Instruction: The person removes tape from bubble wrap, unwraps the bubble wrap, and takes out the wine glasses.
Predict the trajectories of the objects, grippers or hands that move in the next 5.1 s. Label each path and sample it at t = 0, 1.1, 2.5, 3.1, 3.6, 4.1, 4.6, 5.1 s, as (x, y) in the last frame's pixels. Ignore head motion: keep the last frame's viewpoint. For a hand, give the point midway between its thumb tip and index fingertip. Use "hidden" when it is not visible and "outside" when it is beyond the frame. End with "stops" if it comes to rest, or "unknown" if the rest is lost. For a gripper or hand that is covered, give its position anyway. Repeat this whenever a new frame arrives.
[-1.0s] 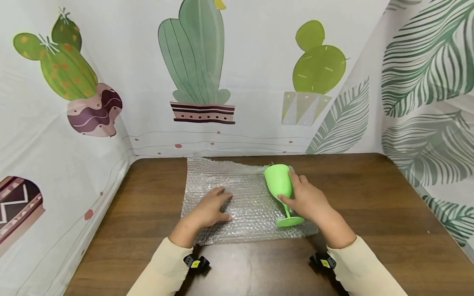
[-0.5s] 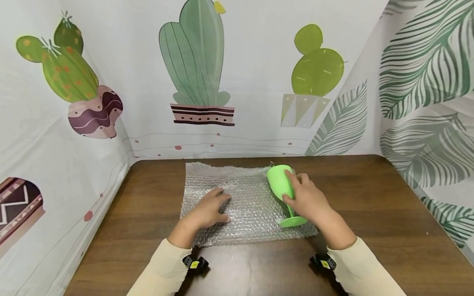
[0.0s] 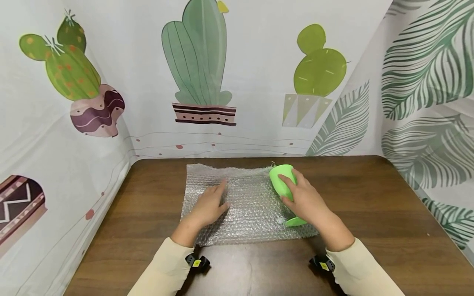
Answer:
green plastic wine glass: (286, 188) (292, 189) (302, 187) (304, 184) (309, 178) (321, 166) (333, 159) (342, 157)
right hand: (283, 186) (294, 186) (312, 189) (314, 188) (317, 185) (322, 178) (329, 172) (331, 167)

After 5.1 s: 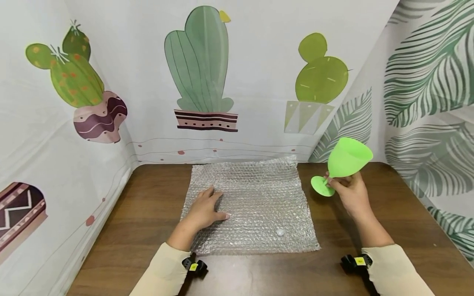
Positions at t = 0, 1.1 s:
green plastic wine glass: (344, 164) (331, 169)

